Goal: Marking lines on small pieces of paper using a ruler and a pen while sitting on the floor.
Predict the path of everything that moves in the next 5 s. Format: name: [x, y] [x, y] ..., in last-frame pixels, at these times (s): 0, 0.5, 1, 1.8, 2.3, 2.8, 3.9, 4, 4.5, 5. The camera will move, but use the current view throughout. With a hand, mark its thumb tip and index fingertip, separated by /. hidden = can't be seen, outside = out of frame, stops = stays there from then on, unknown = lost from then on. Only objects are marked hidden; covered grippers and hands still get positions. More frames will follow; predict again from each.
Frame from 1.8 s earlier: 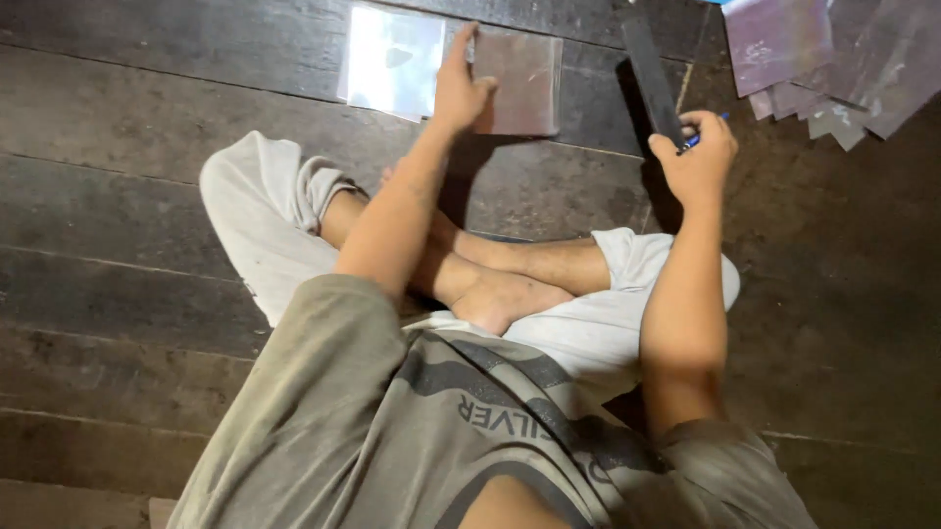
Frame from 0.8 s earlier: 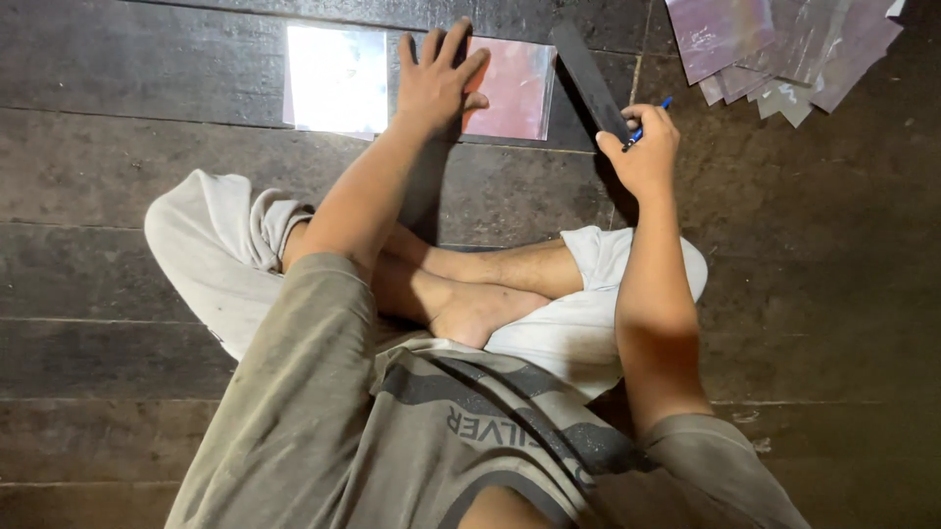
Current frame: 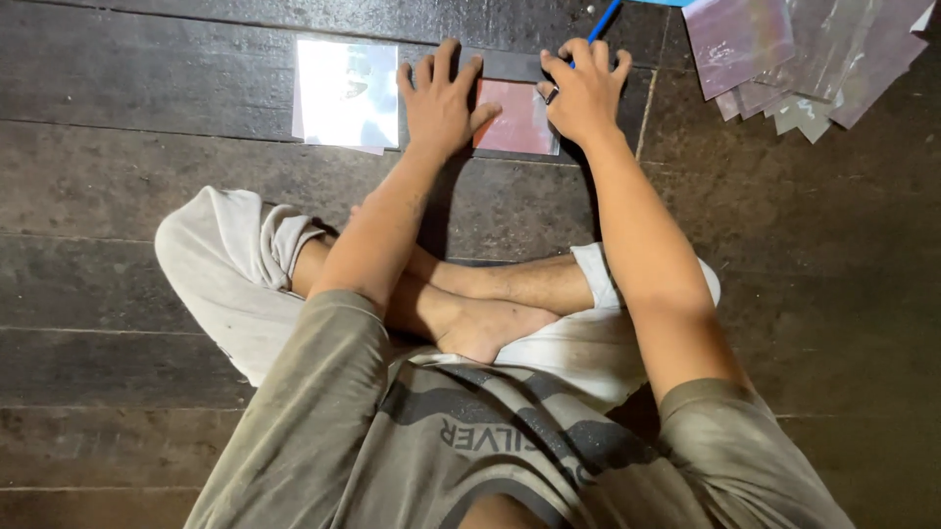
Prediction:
pink glossy square sheet: [518, 109] [506, 112] [506, 112] [506, 112] [523, 119] [542, 147] [524, 114] [525, 113] [532, 124] [531, 125]
gray metal ruler: [522, 66] [525, 72] [523, 66] [544, 171] [627, 116] [622, 109] [600, 129] [597, 134] [541, 96] [533, 75]
blue pencil: [597, 29] [547, 125] [520, 103] [602, 186] [656, 159] [650, 157] [633, 149] [628, 145] [655, 128] [646, 112]
left hand: [499, 104]/[474, 57] [485, 72]/[461, 50] [487, 68]/[462, 48] [502, 175]/[511, 140] [509, 158]/[512, 99] [530, 192]/[514, 138] [536, 151]/[488, 91] [531, 149]/[489, 90] [515, 142]/[479, 97] [521, 138]/[482, 86]
right hand: [546, 78]/[546, 57] [532, 120]/[540, 115] [505, 94]/[514, 98] [581, 190]/[584, 134] [628, 173]/[650, 155] [618, 166]/[645, 147] [607, 167]/[632, 132] [606, 161]/[628, 128] [567, 121]/[568, 90] [562, 87]/[566, 60]

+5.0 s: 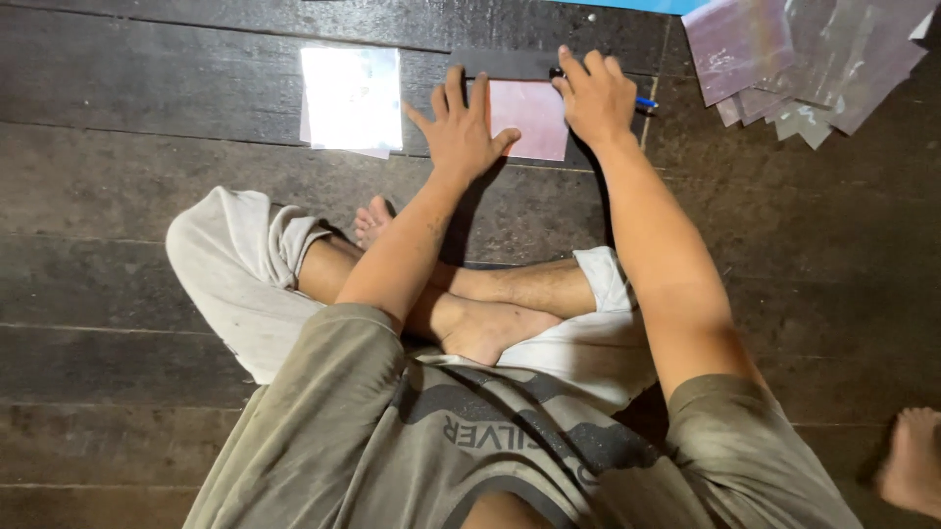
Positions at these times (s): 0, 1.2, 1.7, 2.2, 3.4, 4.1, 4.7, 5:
pink glossy square sheet: [526, 113] [518, 114] [518, 114] [518, 114] [518, 114] [523, 116] [514, 99] [515, 96]
gray metal ruler: [529, 65] [534, 73] [531, 73] [530, 74] [573, 113] [641, 100] [624, 87] [605, 87]
blue pencil: [641, 101] [599, 46] [531, 95] [537, 97] [622, 167] [648, 126] [631, 125] [619, 126]
left hand: [518, 128]/[480, 76] [482, 71]/[467, 55] [488, 68]/[468, 54] [483, 72]/[462, 52] [521, 145]/[515, 126] [503, 152]/[495, 97] [507, 149]/[490, 88] [522, 142]/[492, 81]
right hand: [558, 77]/[561, 49] [587, 41]/[598, 55] [515, 93]/[525, 93] [517, 94]/[531, 99] [572, 173]/[573, 112] [626, 115]/[639, 103] [603, 118]/[622, 98] [594, 124]/[619, 97]

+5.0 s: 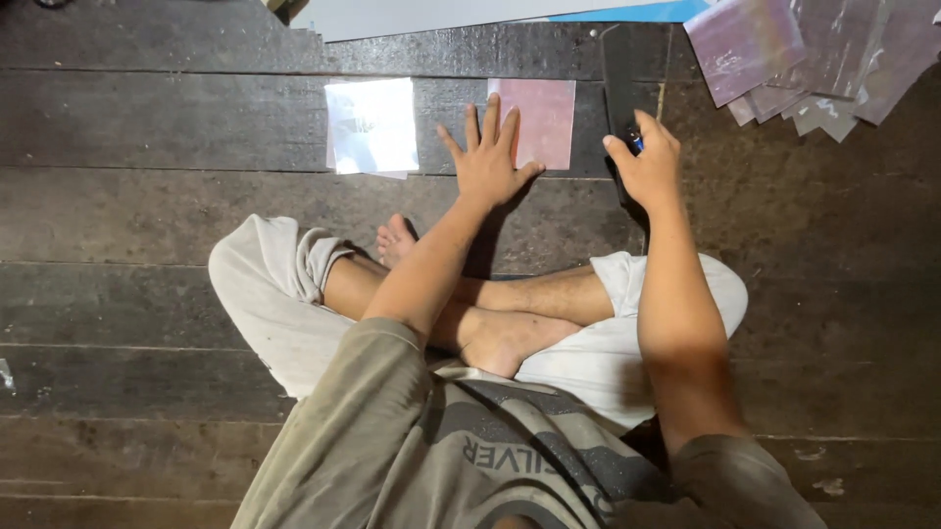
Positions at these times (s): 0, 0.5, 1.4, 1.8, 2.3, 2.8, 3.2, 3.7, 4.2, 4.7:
pink glossy square sheet: [531, 123] [540, 140] [514, 129] [514, 129] [514, 129] [514, 129] [514, 129] [514, 129] [514, 129] [524, 131]
gray metal ruler: [622, 106] [563, 124] [542, 88] [547, 84] [548, 80] [547, 79] [550, 78] [546, 84] [566, 161] [641, 100]
blue pencil: [638, 143] [623, 147] [571, 118] [544, 104] [535, 109] [533, 105] [581, 108] [654, 116] [676, 191] [664, 136]
left hand: [543, 164]/[512, 108] [526, 157]/[490, 104] [502, 93]/[482, 72] [503, 92]/[485, 74] [503, 87]/[486, 68] [500, 87]/[487, 67] [501, 86]/[486, 62] [497, 88]/[489, 63] [540, 178]/[531, 162] [516, 147]/[513, 106]
right hand: [613, 143]/[637, 114] [579, 148]/[580, 115] [575, 78]/[577, 72] [536, 103]/[545, 100] [526, 105]/[535, 108] [525, 100]/[536, 105] [569, 97]/[577, 103] [647, 107]/[658, 111] [604, 179]/[595, 140] [635, 145]/[656, 123]

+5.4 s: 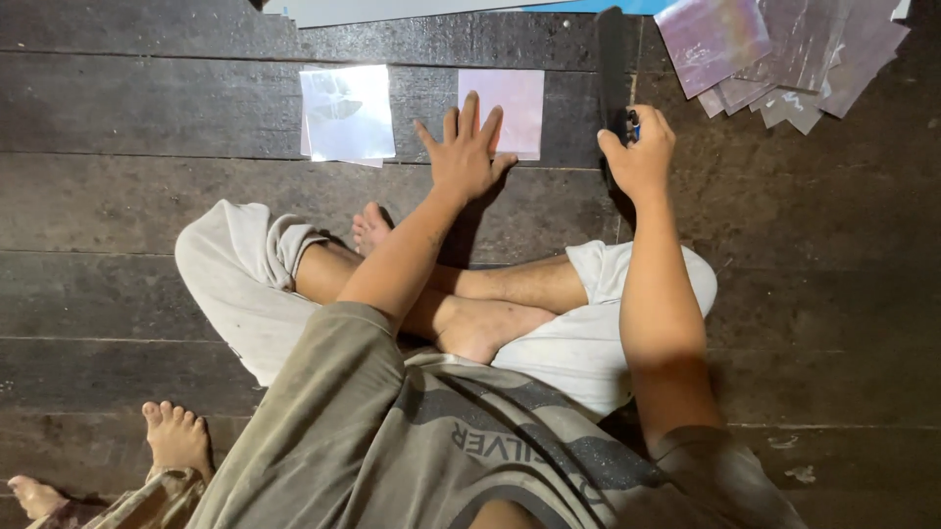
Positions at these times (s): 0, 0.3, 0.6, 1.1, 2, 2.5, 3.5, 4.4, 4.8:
pink glossy square sheet: [501, 115] [508, 114] [508, 118] [510, 115] [493, 106] [493, 106] [493, 106] [521, 128] [534, 130]
gray metal ruler: [613, 91] [592, 97] [571, 108] [527, 96] [539, 73] [535, 71] [541, 70] [530, 220] [530, 220]
blue pencil: [635, 129] [621, 134] [622, 124] [624, 108] [585, 73] [522, 95] [594, 99] [586, 184] [576, 189]
left hand: [517, 151]/[495, 108] [511, 150]/[498, 105] [517, 141]/[479, 86] [518, 140]/[475, 90] [481, 78]/[469, 68] [485, 75]/[467, 63] [484, 74]/[464, 60] [509, 163]/[484, 135] [508, 147]/[492, 131]
right hand: [609, 134]/[625, 117] [599, 139]/[613, 112] [586, 136]/[593, 104] [546, 112]/[538, 86] [591, 49]/[579, 63] [513, 91]/[523, 94] [585, 92]/[594, 98] [573, 154]/[576, 131] [563, 146]/[566, 131]

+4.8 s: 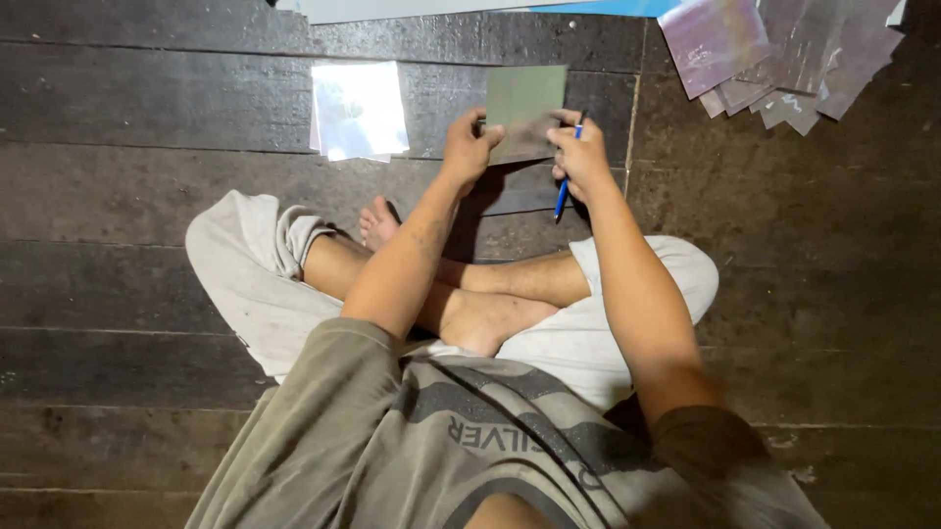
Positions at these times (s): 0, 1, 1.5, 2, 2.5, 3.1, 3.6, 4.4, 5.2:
pink glossy square sheet: [525, 112] [765, 69] [765, 69] hidden hidden hidden hidden hidden hidden
blue pencil: [568, 173] [675, 147] [601, 180] [542, 229] [534, 257] [490, 248] [539, 270] [610, 301] [626, 293]
green utility knife: hidden hidden hidden outside outside outside [786, 519] [684, 327] [675, 311]
left hand: [500, 130]/[485, 114] [526, 171]/[517, 152] [586, 186]/[592, 153] [510, 192]/[505, 174] [533, 198]/[530, 176] [484, 198]/[488, 178] [558, 202]/[564, 182] [625, 294]/[635, 271] [636, 308]/[649, 272]
right hand: [554, 129]/[559, 114] [755, 141]/[725, 123] [661, 170]/[626, 153] [681, 348]/[684, 335] [650, 514]/[662, 517] outside outside [677, 342]/[676, 320] [670, 343]/[698, 296]

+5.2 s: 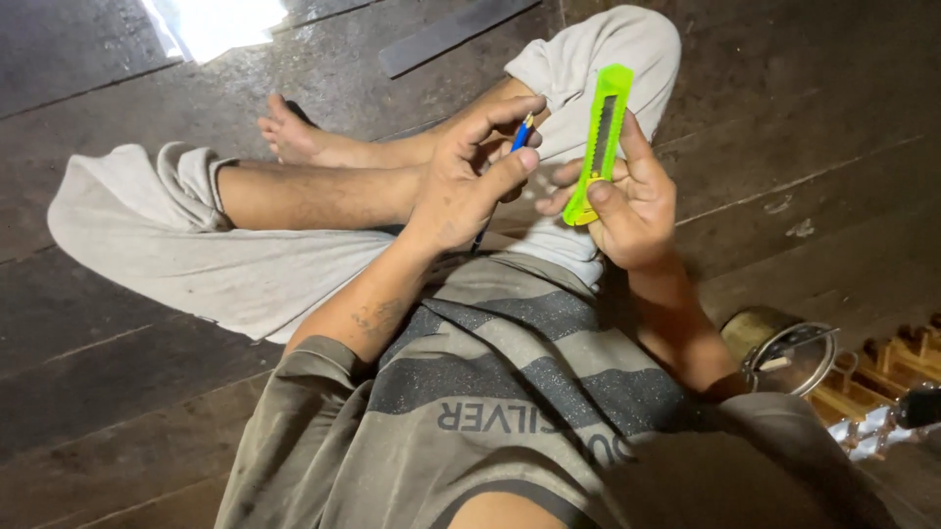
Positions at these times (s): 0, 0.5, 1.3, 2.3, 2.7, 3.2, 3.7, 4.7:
green utility knife: [600, 144] [576, 179] [565, 166] [565, 162] [553, 153] [567, 168] stops
left hand: [534, 163]/[537, 106] [517, 150]/[517, 95] [530, 169]/[532, 123] [539, 163]/[538, 139] [533, 152]/[533, 145] [525, 146]/[529, 119] [523, 155]/[529, 129] [534, 165]/[532, 129]
right hand: [596, 190]/[618, 114] [571, 201]/[592, 166] [534, 188]/[545, 109] [539, 179]/[543, 117] [535, 171]/[534, 113] [548, 188]/[552, 110] [539, 185]/[538, 112] [545, 194]/[547, 117]

